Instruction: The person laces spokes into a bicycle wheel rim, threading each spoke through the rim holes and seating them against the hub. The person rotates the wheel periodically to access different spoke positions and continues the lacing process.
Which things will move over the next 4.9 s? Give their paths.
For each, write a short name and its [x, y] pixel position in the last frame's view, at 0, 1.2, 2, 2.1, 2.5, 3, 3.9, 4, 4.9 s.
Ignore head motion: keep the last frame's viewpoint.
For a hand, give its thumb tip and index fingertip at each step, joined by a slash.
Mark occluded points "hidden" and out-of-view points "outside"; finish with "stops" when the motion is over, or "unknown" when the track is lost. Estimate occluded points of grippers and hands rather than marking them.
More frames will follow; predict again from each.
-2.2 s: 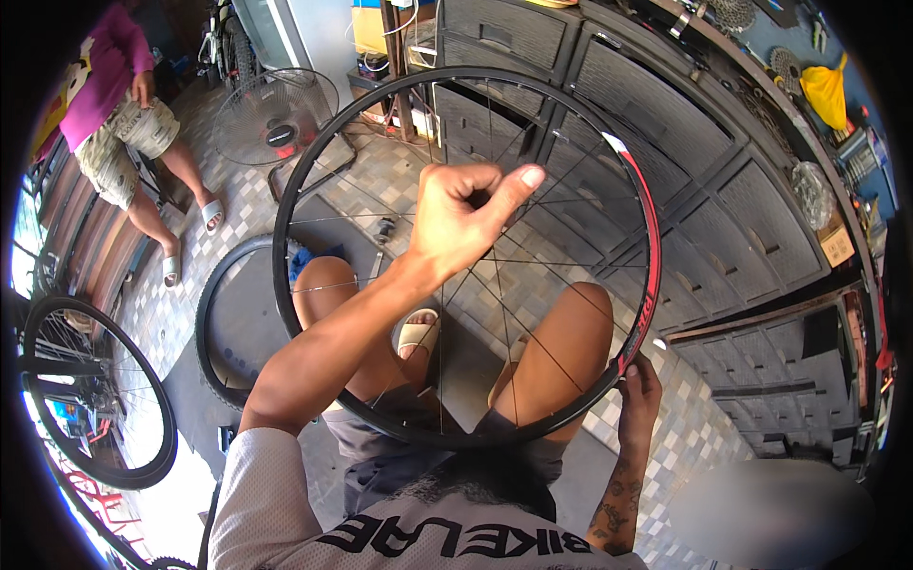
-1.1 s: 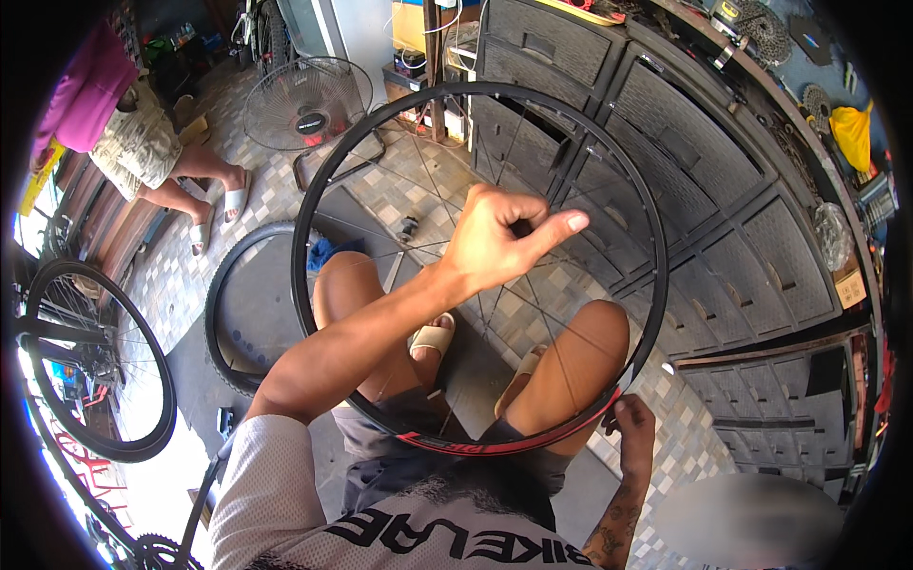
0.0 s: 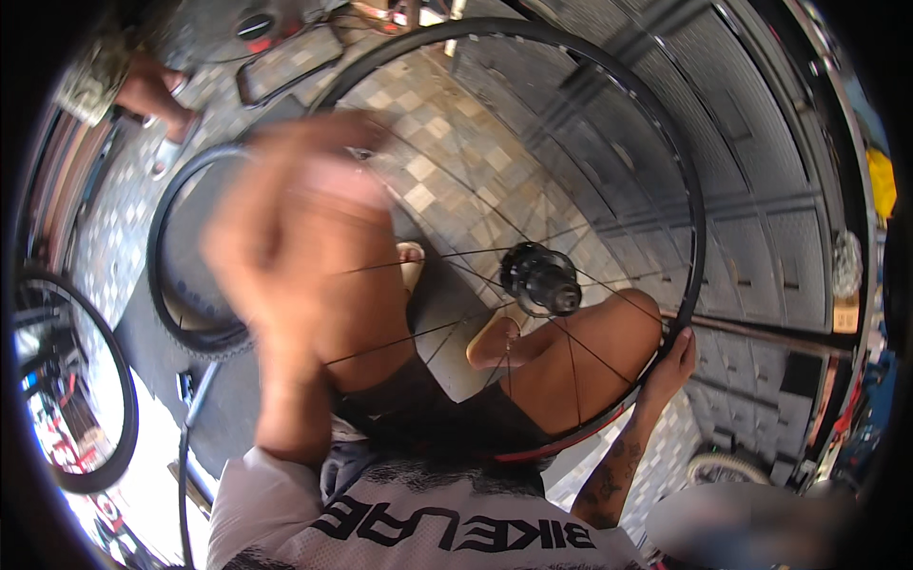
black bicycle wheel with red decal: [521, 268] [489, 279] [462, 270] [463, 272] [472, 272] [476, 275] stops
thin black spoke: hidden hidden [165, 169] [231, 165] [411, 217] [436, 216] [413, 211] [414, 212] [432, 218]
left hand: [337, 189]/[343, 160] [311, 318]/[315, 319] [63, 197]/[79, 151] [225, 189]/[220, 147] [397, 215]/[407, 216] [419, 217]/[441, 221] [395, 159]/[398, 170] [397, 160]/[399, 172] [427, 168]/[423, 183]
right hand: [690, 330]/[678, 326] [677, 318]/[674, 313] [669, 316]/[670, 305] [670, 318]/[671, 306] [671, 313]/[671, 302] stops

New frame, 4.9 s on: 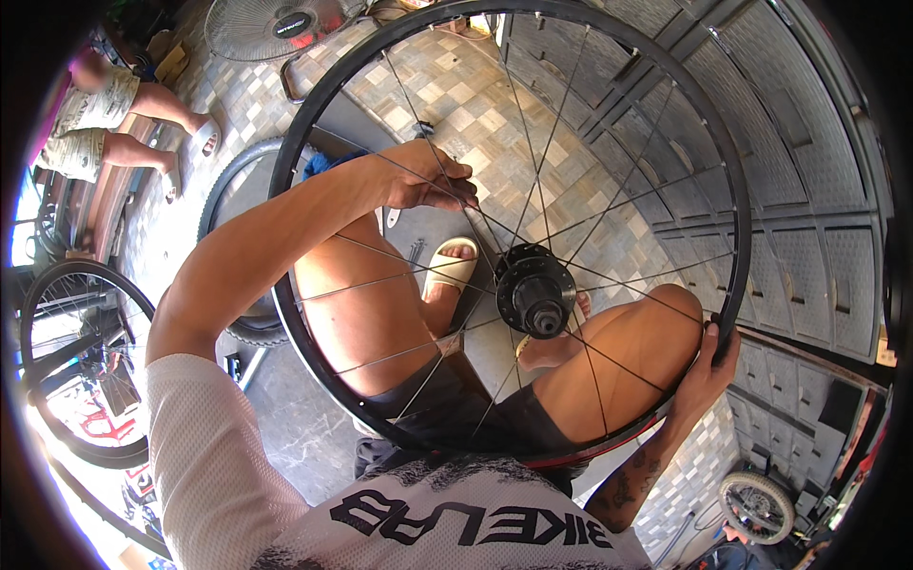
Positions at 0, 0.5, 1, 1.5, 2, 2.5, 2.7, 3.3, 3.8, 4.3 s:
black bicycle wheel with red decal: [531, 278] [527, 275] [529, 273] [521, 253] [537, 271] [522, 274] [526, 274] [530, 276] [529, 277] [518, 267]
thin black spoke: [481, 218] [482, 229] [504, 236] [499, 256] [495, 383] [572, 364] [604, 397] [591, 159] [571, 160] [600, 167]
left hand: [474, 167]/[471, 182] [475, 196]/[472, 209] [513, 228]/[505, 243] [511, 215]/[482, 233] [444, 246]/[438, 238] [479, 260]/[482, 241] [493, 271]/[499, 254] [522, 258]/[503, 256] [534, 227]/[513, 206] [572, 72]/[572, 42]
right hand: [714, 327]/[720, 317] [714, 327]/[723, 317] [721, 334]/[741, 325] [517, 327]/[513, 289] [558, 434]/[555, 404] [653, 464]/[665, 396] [729, 523]/[766, 455] [660, 47]/[645, 43] [601, 76]/[591, 81] [655, 81]/[650, 88]

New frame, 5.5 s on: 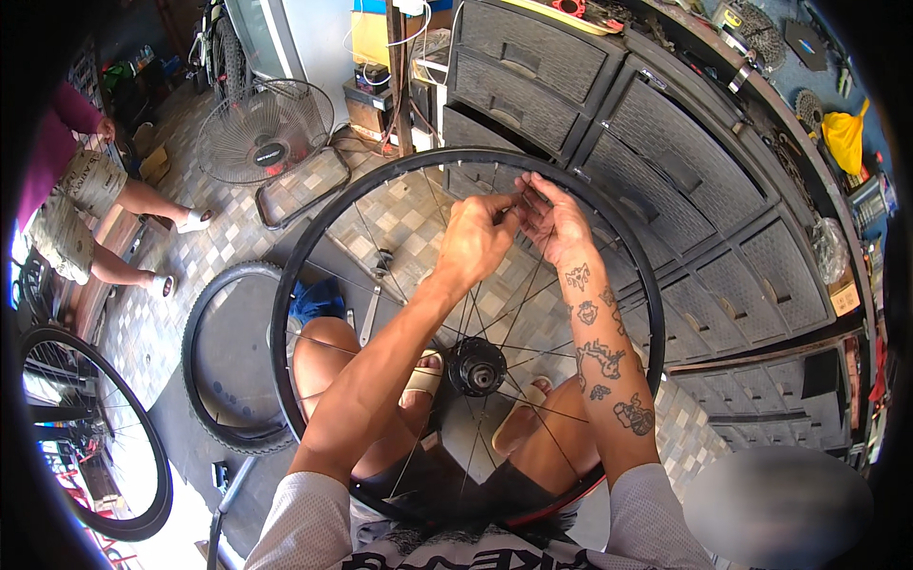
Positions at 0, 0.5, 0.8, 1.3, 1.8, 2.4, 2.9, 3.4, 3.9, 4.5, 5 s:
black bicycle wheel with red decal: [475, 359] [480, 356] [484, 358] [485, 357] [488, 355] [585, 342] [604, 338] [535, 343] [501, 348] [509, 359] [497, 359]
thin black spoke: [502, 264] [515, 273] [519, 277] [523, 275] [520, 271] hidden hidden hidden hidden hidden hidden
thin black spoke: hidden hidden hidden hidden hidden hidden hidden hidden [425, 359] [668, 379] [658, 371]
left hand: [514, 214]/[517, 202] [527, 215]/[522, 200] [532, 216]/[526, 200] [532, 216]/[530, 199] [533, 219]/[532, 197] [250, 301]/[259, 301] [391, 416]/[377, 414] [363, 410]/[358, 409] [328, 382]/[330, 368] [449, 353]/[456, 339] [465, 357]/[472, 338]
right hand: [534, 175]/[526, 178] [536, 172]/[530, 180] [546, 174]/[536, 179] [546, 172]/[538, 177] [550, 174]/[541, 178] [631, 191]/[614, 187] [646, 195]/[627, 189] [623, 246]/[625, 232] [551, 381]/[540, 366] [719, 386]/[694, 381] [689, 367]/[663, 366]

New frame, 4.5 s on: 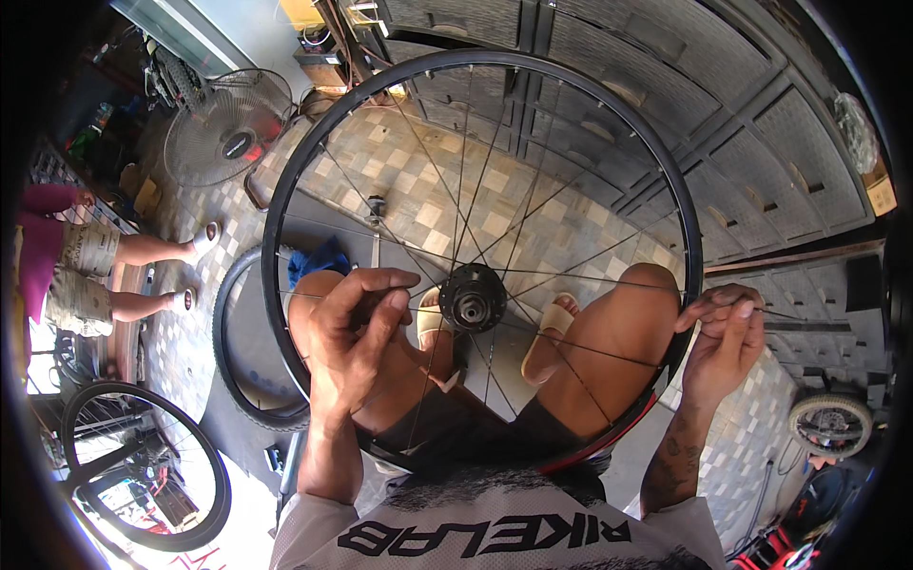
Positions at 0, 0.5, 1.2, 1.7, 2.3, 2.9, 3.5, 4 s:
thin black spoke: [685, 295] [666, 288] [536, 249] [521, 267] [514, 269] [512, 271] [507, 274] [500, 283]
left hand: [400, 298]/[407, 281] [429, 297]/[433, 274] [430, 297]/[439, 285] stops
right hand: [751, 303]/[718, 296] [706, 282]/[672, 280] [551, 246]/[555, 255] [511, 230]/[516, 240] [513, 230]/[510, 236] [513, 234]/[511, 238] [496, 250]/[501, 258] [492, 262]/[497, 270]

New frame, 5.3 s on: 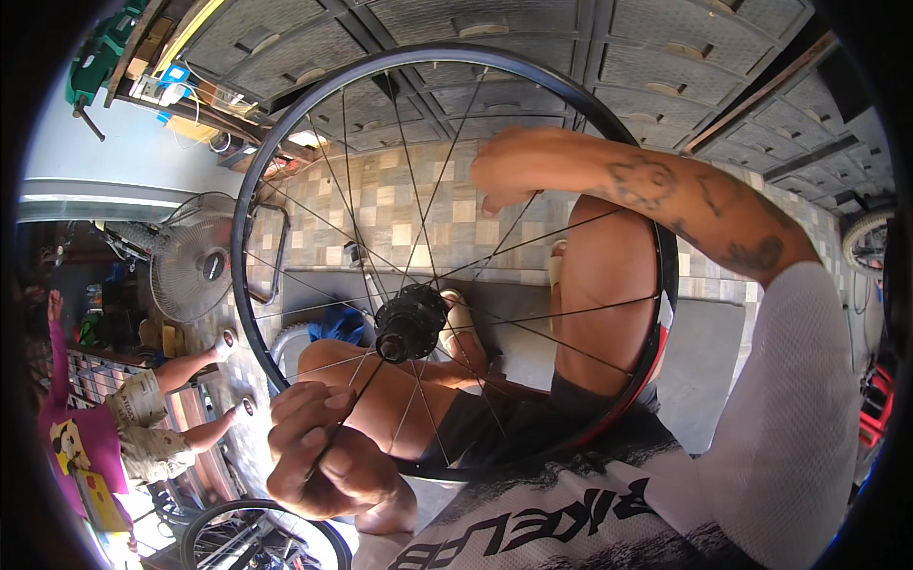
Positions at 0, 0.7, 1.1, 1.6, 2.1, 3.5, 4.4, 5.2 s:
black bicycle wheel with red decal: [418, 313] [418, 319] [391, 341] [427, 310] [445, 304] [445, 305] [399, 313] [224, 522]
thin black spoke: [349, 409] [286, 384] [281, 335] [430, 196] [432, 201] [394, 204] [265, 218] hidden
left hand: [346, 478]/[308, 433] [221, 476]/[214, 405] [170, 386]/[161, 320] [350, 199]/[345, 185] [357, 120]/[371, 113] [350, 116]/[352, 122] [171, 163]/[177, 129] unknown
right hand: [494, 213]/[521, 194] [450, 240]/[462, 218] [370, 341]/[348, 310] [392, 117]/[403, 57] [408, 140]/[390, 98] [364, 166]/[380, 120] [233, 57]/outside unknown

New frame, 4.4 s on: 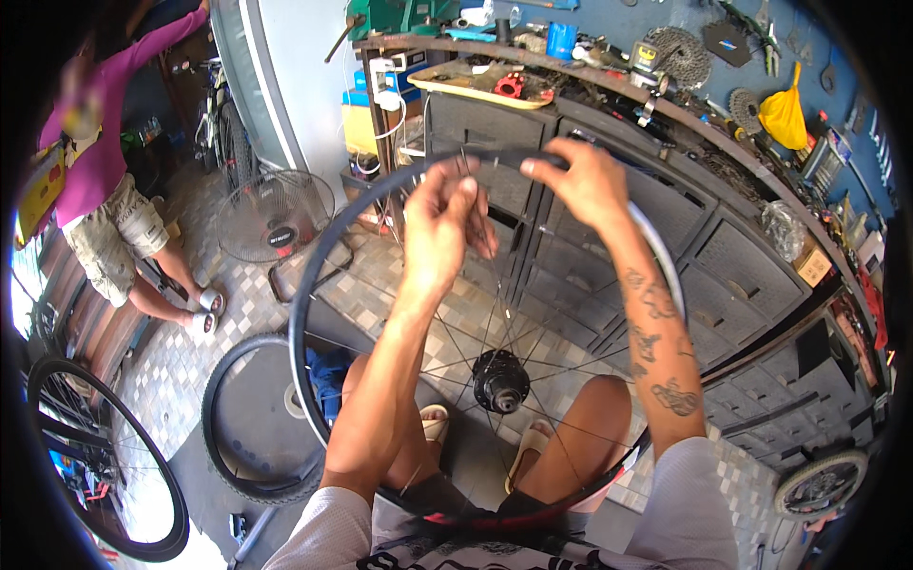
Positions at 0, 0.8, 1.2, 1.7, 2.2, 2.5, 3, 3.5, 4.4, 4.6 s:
black bicycle wheel with red decal: [498, 370] [579, 337] [580, 308] [569, 301] stops
thin black spoke: [482, 264] [598, 198] [596, 173] [592, 169] [595, 179] [597, 182] [597, 184] [596, 181] [626, 161] [627, 164]
left hand: [472, 184]/[479, 169] [614, 90]/[630, 90] [610, 81]/[620, 95] [608, 77]/[611, 97] [616, 74]/[617, 97] [616, 75]/[620, 87] [609, 73]/[611, 87] [624, 74]/[616, 73] [612, 220]/[621, 212] [612, 222]/[620, 212]
right hand: [524, 170]/[550, 156] [697, 164]/[739, 130] [660, 36]/[627, 32] [630, 33]/[607, 35] [635, 34]/[605, 31] [636, 32]/[608, 34] [637, 32]/[609, 32] [643, 33]/[619, 35] [655, 36]/[614, 35] [649, 34]/[626, 31]

